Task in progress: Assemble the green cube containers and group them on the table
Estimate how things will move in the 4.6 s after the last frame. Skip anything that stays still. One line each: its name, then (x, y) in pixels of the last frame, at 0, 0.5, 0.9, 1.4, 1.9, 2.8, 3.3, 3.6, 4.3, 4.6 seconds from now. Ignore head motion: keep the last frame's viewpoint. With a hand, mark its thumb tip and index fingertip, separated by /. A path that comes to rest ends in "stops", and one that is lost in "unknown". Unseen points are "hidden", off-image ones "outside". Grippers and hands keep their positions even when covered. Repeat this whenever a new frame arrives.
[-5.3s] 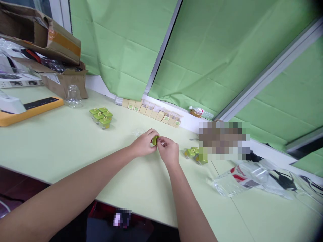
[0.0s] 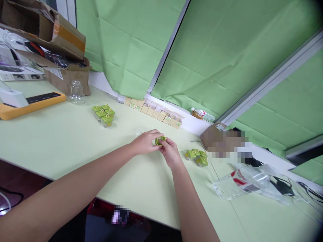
green cube container lid: (160, 141) (159, 141) (159, 140) (160, 140) (159, 140) (159, 140) (159, 140) (157, 135) (154, 135) (154, 136)
small white insert: hidden hidden hidden hidden hidden hidden hidden (164, 144) (164, 136) (163, 137)
left hand: (159, 146)/(166, 139) (159, 146)/(165, 138) (159, 146)/(165, 139) (159, 146)/(165, 139) (159, 146)/(164, 140) (160, 146)/(163, 139) (161, 146)/(165, 137) (159, 140)/(162, 131) (156, 140)/(159, 132) (154, 140)/(159, 133)
right hand: (159, 139)/(160, 140) (159, 139)/(160, 140) (159, 140)/(160, 140) (159, 140)/(160, 141) (158, 140)/(160, 141) (158, 139)/(159, 140) (158, 139)/(159, 140) (170, 137)/(170, 136) (169, 134)/(166, 134) (167, 134)/(163, 134)

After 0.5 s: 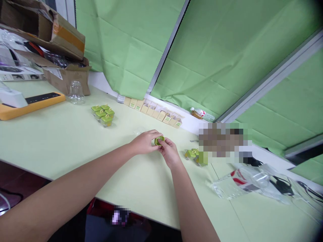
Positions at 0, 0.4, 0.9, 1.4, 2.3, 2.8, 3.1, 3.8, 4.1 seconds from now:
green cube container lid: (159, 141) (159, 140) (159, 140) (159, 140) (158, 140) (159, 140) (156, 135) (154, 135) (154, 136)
small white insert: hidden hidden hidden hidden hidden hidden (164, 144) (164, 136) (162, 137)
left hand: (159, 146)/(164, 138) (159, 146)/(164, 139) (159, 146)/(164, 139) (159, 146)/(164, 140) (159, 146)/(163, 138) (161, 146)/(164, 137) (159, 140)/(162, 131) (155, 140)/(159, 132) (154, 140)/(159, 133)
right hand: (158, 139)/(159, 140) (158, 140)/(160, 140) (158, 140)/(160, 141) (158, 140)/(159, 141) (158, 139)/(158, 140) (158, 139)/(158, 140) (169, 137)/(170, 136) (168, 134)/(166, 134) (167, 134)/(163, 134)

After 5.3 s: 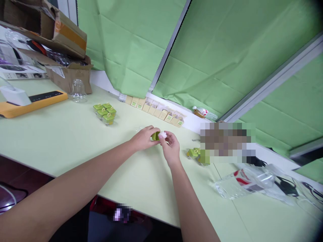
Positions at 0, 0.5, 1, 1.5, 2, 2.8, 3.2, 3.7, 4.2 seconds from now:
green cube container lid: (155, 136) (155, 136) (155, 136) (154, 136) (154, 137) (154, 137) (152, 138) (151, 139) (150, 141)
small white insert: (163, 135) (162, 136) (161, 136) (160, 136) (159, 137) (160, 136) (156, 137) (155, 139) (154, 140)
left hand: (159, 141)/(161, 134) (159, 141)/(161, 134) (159, 141)/(160, 134) (158, 141)/(160, 134) (157, 142)/(160, 134) (158, 140)/(160, 134) (159, 142)/(159, 136) (155, 144)/(156, 139) (154, 146)/(154, 142)
right hand: (160, 136)/(163, 132) (160, 136)/(163, 133) (159, 137)/(163, 134) (159, 138)/(160, 133) (158, 138)/(160, 133) (159, 139)/(162, 134) (157, 140)/(158, 134) (155, 143)/(155, 136) (154, 145)/(154, 137)

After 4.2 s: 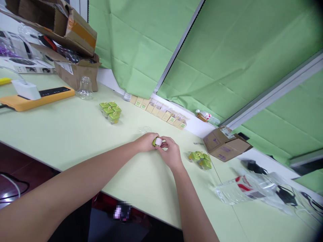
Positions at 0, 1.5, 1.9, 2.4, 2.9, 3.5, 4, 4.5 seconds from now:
green cube container lid: (154, 142) (158, 141) (158, 141) (160, 140) (164, 138) (166, 139) (169, 139) (163, 140)
small white insert: (158, 141) (161, 139) (161, 139) (161, 138) (162, 136) (163, 138) (166, 138) hidden
clear cube container base: (145, 130) (145, 130) (145, 130) (145, 130) (145, 130) (145, 130) (145, 130) (158, 144)
left hand: (158, 147)/(157, 143) (165, 145)/(165, 138) (166, 145)/(165, 139) (166, 145)/(166, 134) (168, 144)/(167, 134) (164, 148)/(168, 130) (164, 138)/(167, 124) (158, 152)/(158, 143)
right hand: (158, 147)/(159, 139) (166, 138)/(164, 138) (166, 138)/(165, 139) (167, 138)/(165, 139) (164, 140)/(163, 140) (169, 136)/(167, 140) (173, 136)/(172, 140) (168, 138)/(167, 138)

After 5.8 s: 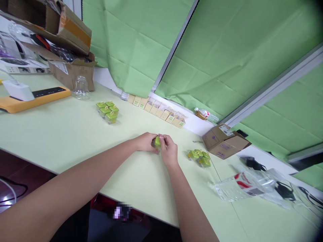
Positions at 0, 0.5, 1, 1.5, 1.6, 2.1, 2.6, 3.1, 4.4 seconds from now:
green cube container lid: (157, 141) (156, 142) (159, 143) (161, 144) (163, 145) (176, 153) (190, 158) (194, 159) (194, 159)
clear cube container base: (154, 143) (156, 145) (159, 148) (160, 147) (162, 147) (175, 156) (189, 162) (192, 163) (192, 163)
green cube container lid: (112, 115) (112, 115) (112, 115) (112, 115) (112, 115) (112, 115) (112, 115) hidden (157, 140)
left hand: (159, 153)/(160, 143) (161, 149)/(163, 142) (162, 145)/(165, 142) (155, 142)/(161, 137) (155, 142)/(159, 139) (154, 142)/(156, 143) (152, 138)/(156, 138) (125, 113)/(120, 107) (159, 150)/(164, 130)
right hand: (161, 138)/(159, 136) (159, 139)/(158, 139) (161, 141)/(159, 140) (164, 142)/(163, 144) (167, 143)/(166, 144) (181, 148)/(182, 149) (194, 154)/(195, 152) (176, 145)/(175, 141) (163, 137)/(162, 139)

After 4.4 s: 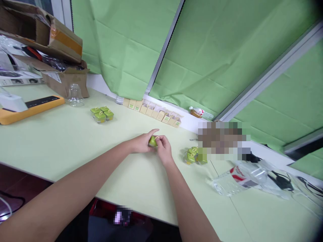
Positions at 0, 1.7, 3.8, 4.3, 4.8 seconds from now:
small white insert: hidden (162, 142) (158, 147) stops
left hand: (154, 150)/(159, 130) (152, 142)/(154, 134) (155, 142)/(154, 136) (155, 142)/(154, 135) (154, 143)/(157, 135)

